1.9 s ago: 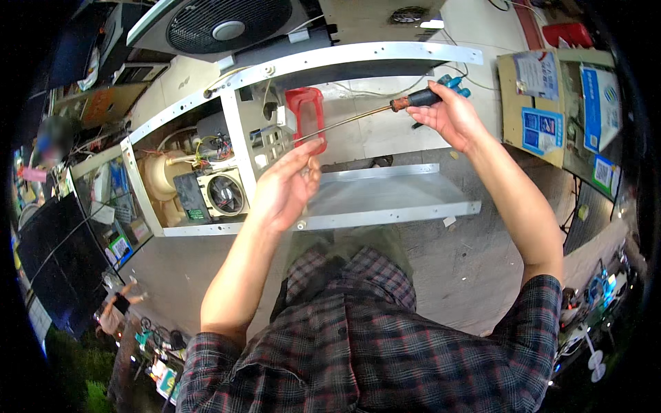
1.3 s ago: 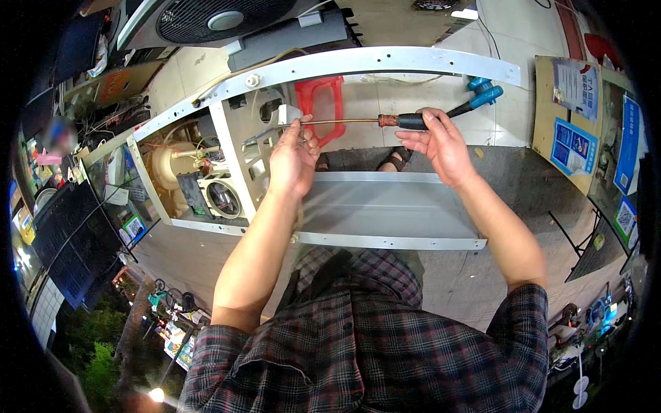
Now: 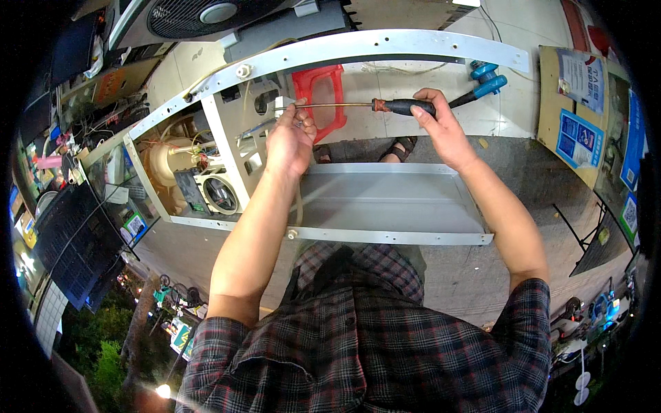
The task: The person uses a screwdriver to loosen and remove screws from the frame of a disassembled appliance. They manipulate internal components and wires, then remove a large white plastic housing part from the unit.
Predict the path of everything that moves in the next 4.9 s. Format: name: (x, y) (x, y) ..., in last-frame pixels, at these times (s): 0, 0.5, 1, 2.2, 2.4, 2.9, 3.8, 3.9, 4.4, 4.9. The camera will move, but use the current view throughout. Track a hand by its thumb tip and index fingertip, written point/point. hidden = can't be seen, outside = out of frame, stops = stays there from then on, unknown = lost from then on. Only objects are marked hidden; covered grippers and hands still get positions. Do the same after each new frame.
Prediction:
long screwdriver with black and red handle: (357, 104) (357, 114) (358, 109) (361, 105) (361, 101) (358, 101) (359, 101) (357, 101) (360, 100) (441, 131)
left hand: (290, 107)/(303, 103) (289, 107)/(303, 104) (289, 106)/(304, 102) (275, 121)/(277, 118) (277, 125)/(279, 119) (274, 117)/(276, 115) (272, 121)/(275, 117) (272, 121)/(274, 118) (277, 120)/(277, 120) (289, 143)/(284, 138)
right hand: (419, 104)/(414, 101) (416, 109)/(410, 115) (424, 103)/(411, 99) (419, 86)/(410, 95) (421, 89)/(417, 91) (420, 93)/(410, 89) (424, 98)/(414, 87) (424, 97)/(413, 87) (425, 88)/(413, 83) (508, 138)/(497, 133)

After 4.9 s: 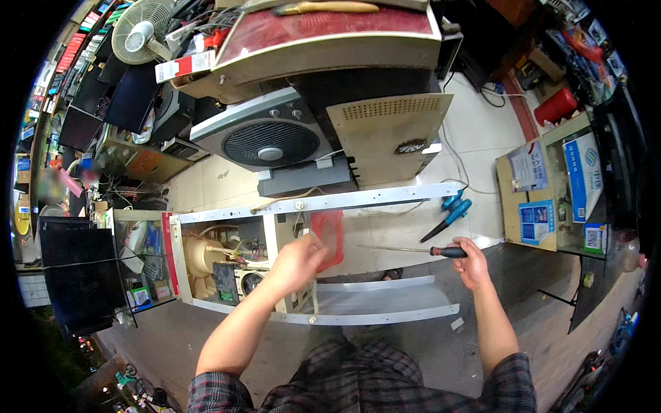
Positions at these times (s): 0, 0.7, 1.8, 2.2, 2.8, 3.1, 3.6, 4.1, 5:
long screwdriver with black and red handle: (417, 250) (444, 282) (418, 262) (401, 275) (402, 283) (397, 264) (372, 243) (365, 241) (362, 242)
left hand: (322, 253)/(318, 250) (303, 8)/(287, 12) (316, 270)/(326, 262) (308, 274)/(318, 274) (314, 270)/(323, 273) (322, 257)/(330, 261) (319, 238)/(325, 238) (311, 237)/(319, 237) (309, 238)/(316, 237)
right hand: (464, 241)/(457, 241) (502, 277)/(493, 274) (494, 241)/(482, 245) (482, 254)/(468, 260) (481, 273)/(466, 276) (450, 261)/(443, 257) (412, 245)/(406, 242) (403, 243)/(398, 241) (400, 246)/(394, 244)

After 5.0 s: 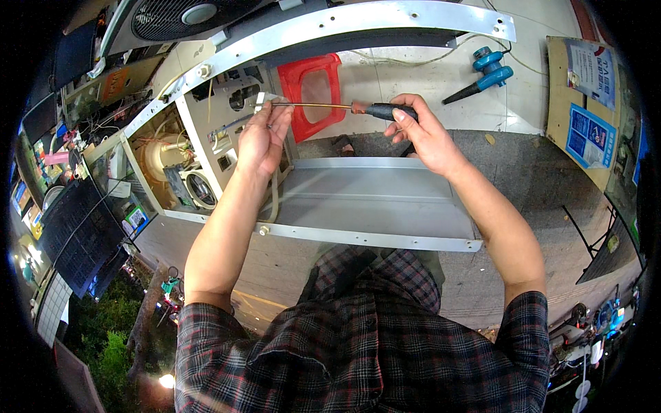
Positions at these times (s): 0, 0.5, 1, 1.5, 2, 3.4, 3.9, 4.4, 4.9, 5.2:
long screwdriver with black and red handle: (338, 105) (337, 101) (334, 100) (336, 101) (336, 100) (332, 97) (348, 84) (348, 93) (336, 103) (337, 104)
left hand: (263, 106)/(276, 103) (269, 104)/(282, 100) (272, 100)/(285, 96) (271, 101)/(284, 96) (268, 100)/(282, 97) (203, 125)/(199, 150) (237, 145)/(224, 130) (289, 137)/(265, 134) (288, 132)/(265, 132) (290, 130)/(264, 120)
right hand: (398, 113)/(391, 107) (399, 100)/(396, 98) (399, 94)/(393, 90) (400, 91)/(396, 96) (399, 94)/(397, 102) (387, 105)/(383, 89) (406, 97)/(402, 81) (398, 105)/(394, 97) (385, 111)/(380, 103) (386, 111)/(381, 102)

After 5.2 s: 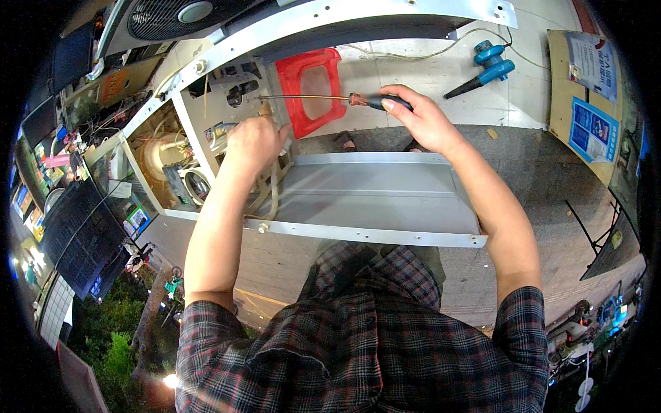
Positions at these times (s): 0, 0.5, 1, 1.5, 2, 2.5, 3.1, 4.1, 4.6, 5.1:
long screwdriver with black and red handle: (336, 98) (335, 98) (337, 100) (340, 93) (341, 102) (339, 102) (337, 99) (337, 80) (333, 69) (333, 67)
small white plastic box with wires: hidden hidden hidden (292, 133) (269, 105) (265, 105) (264, 105) (269, 110) (272, 113) (275, 117)
left hand: (288, 126)/(263, 117) (286, 128)/(262, 111) (289, 128)/(265, 122) (289, 124)/(266, 119) (296, 116)/(277, 122) (294, 117)/(275, 119) (293, 114)/(273, 118) (267, 126)/(258, 110) (271, 133)/(261, 137) (262, 114)/(263, 106)
right hand: (386, 104)/(381, 96) (386, 104)/(380, 96) (389, 97)/(382, 105) (394, 91)/(391, 105) (393, 97)/(389, 111) (391, 99)/(384, 111) (389, 92)/(385, 107) (398, 61)/(391, 66) (394, 56)/(388, 58) (399, 45)/(393, 53)

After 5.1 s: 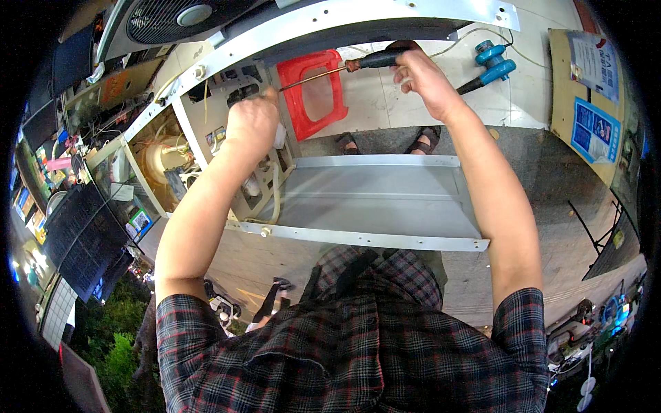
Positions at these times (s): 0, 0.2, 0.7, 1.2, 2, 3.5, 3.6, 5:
long screwdriver with black and red handle: (335, 70) (333, 72) (339, 83) (333, 83) (337, 80) (442, 171) (450, 170) (438, 201)
right hand: (400, 48)/(394, 56) (398, 45)/(393, 56) (398, 59)/(391, 66) (396, 58)/(388, 63) (401, 62)/(390, 63) (502, 182)/(494, 178) (507, 183)/(500, 178) (586, 234)/(562, 221)

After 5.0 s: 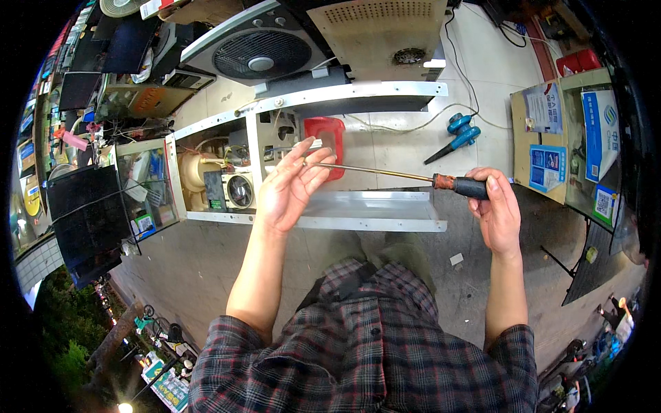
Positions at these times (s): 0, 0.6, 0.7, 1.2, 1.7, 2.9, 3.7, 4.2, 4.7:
long screwdriver with black and red handle: (407, 176) (393, 174) (395, 167) (360, 145) (354, 143) (350, 140) stops
small white plastic box with wires: (314, 144) (314, 144) (314, 144) hidden hidden hidden (311, 173) stops
left hand: (298, 160)/(311, 141) (303, 161)/(318, 150) (311, 162)/(317, 154) (319, 169)/(306, 146) (316, 163)/(303, 142) (317, 164)/(303, 144) (298, 176)/(302, 165) (298, 169)/(302, 165) (301, 169)/(303, 166)
right hand: (496, 178)/(479, 178) (460, 170)/(452, 170) (454, 164)/(446, 163) (403, 142)/(398, 143) (394, 142)/(389, 144) (391, 132)/(386, 137) (391, 125)/(385, 130) stops

